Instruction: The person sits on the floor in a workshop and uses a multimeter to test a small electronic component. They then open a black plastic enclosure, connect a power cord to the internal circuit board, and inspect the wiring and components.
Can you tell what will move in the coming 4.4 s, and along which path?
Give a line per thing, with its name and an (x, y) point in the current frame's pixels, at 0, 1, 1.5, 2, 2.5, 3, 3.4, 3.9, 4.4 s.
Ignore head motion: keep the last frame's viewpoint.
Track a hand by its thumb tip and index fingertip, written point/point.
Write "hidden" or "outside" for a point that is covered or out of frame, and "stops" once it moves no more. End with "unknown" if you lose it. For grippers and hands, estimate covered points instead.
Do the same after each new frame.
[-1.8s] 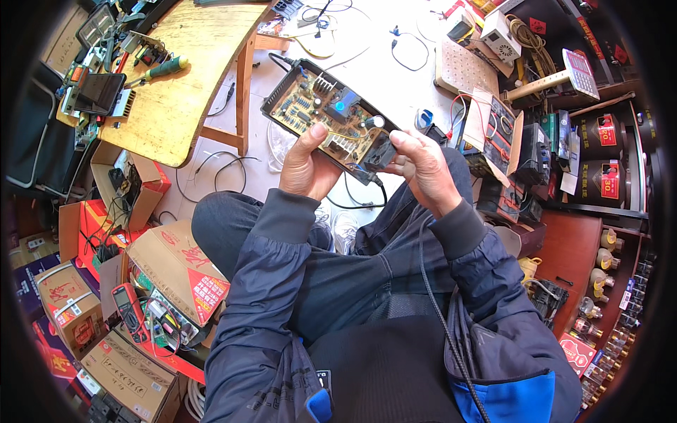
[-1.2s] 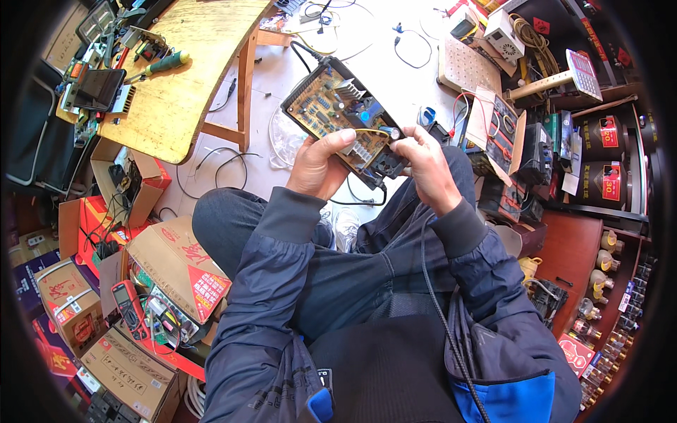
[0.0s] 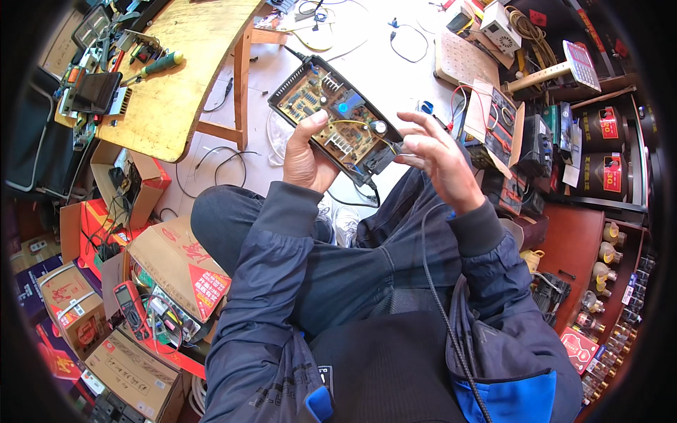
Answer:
open black charger case with circuit board and attached cords: (336, 118) (324, 109) (318, 108) (315, 107) (318, 103) (336, 112) (385, 150) (399, 158) (445, 155)
left hand: (321, 114)/(335, 98) (277, 95)/(322, 83) (276, 95)/(322, 84) (276, 100)/(328, 89) (289, 104)/(329, 89) (310, 107)/(344, 94) (355, 130)/(390, 134) (378, 138)/(408, 154) (432, 136)/(454, 151)
right hand: (413, 139)/(400, 117) (365, 134)/(360, 123) (360, 134)/(352, 124) (350, 150)/(341, 146) (353, 158)/(345, 137) (395, 171)/(377, 146) (417, 85)/(393, 91) (442, 102)/(419, 103) (497, 113)/(474, 107)

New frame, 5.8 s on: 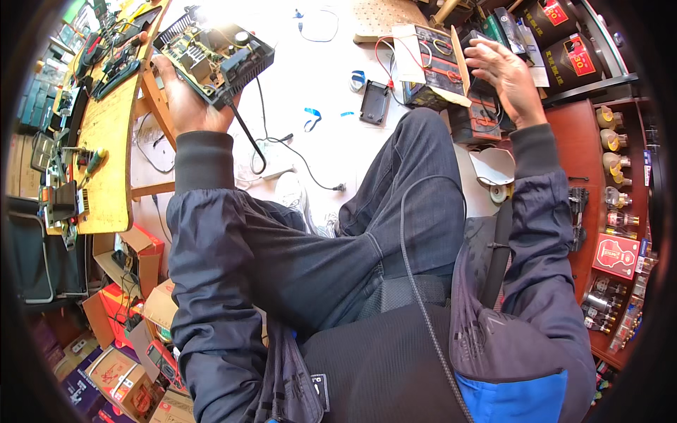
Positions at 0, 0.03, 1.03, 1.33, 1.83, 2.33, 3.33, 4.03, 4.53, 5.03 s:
open black charger case with circuit board and attached cords: (213, 57) (214, 56) (216, 93) (222, 86) (227, 82) (217, 89) (233, 88) (235, 89) (251, 89) (265, 87)
black plastic enclosure cover: (373, 103) (373, 103) (378, 107) (364, 102) (339, 42) (276, 45) (299, 69) (292, 74) (301, 80) (357, 38)
left hand: (153, 63)/(205, 21) (154, 62)/(206, 23) (166, 91)/(213, 77) (170, 88)/(222, 67) (178, 89)/(231, 61) (163, 109)/(222, 59) (175, 100)/(251, 64) (179, 97)/(251, 68) (196, 91)/(266, 69) (218, 85)/(271, 67)
right hand: (484, 48)/(472, 43) (476, 46)/(465, 42) (371, 142)/(374, 138) (365, 123)/(372, 121) (358, 70)/(373, 56) (300, 68)/(303, 57) (345, 71)/(336, 84) (333, 65)/(346, 36) (311, 109)/(317, 61) (393, 39)/(347, 52)

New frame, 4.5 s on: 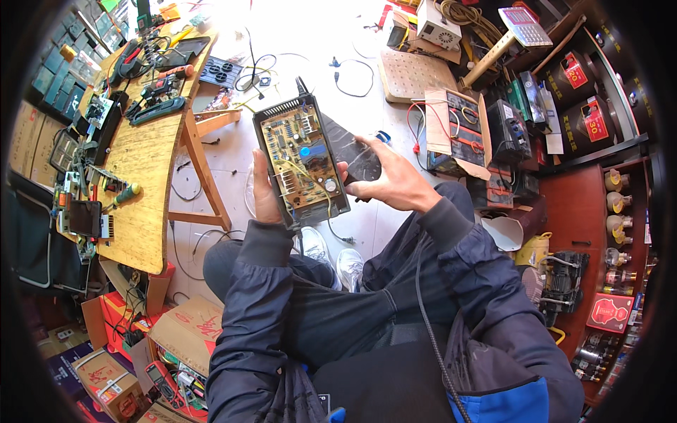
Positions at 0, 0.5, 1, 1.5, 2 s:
black plastic enclosure cover: (347, 154) (405, 123) (407, 126) (401, 132) (397, 133)
left hand: (246, 152)/(317, 141) (266, 147)/(319, 136) stops
right hand: (356, 189)/(364, 137) (443, 138)/(397, 139) (455, 136)/(402, 133) (443, 143)/(392, 140) (437, 145)/(389, 140)

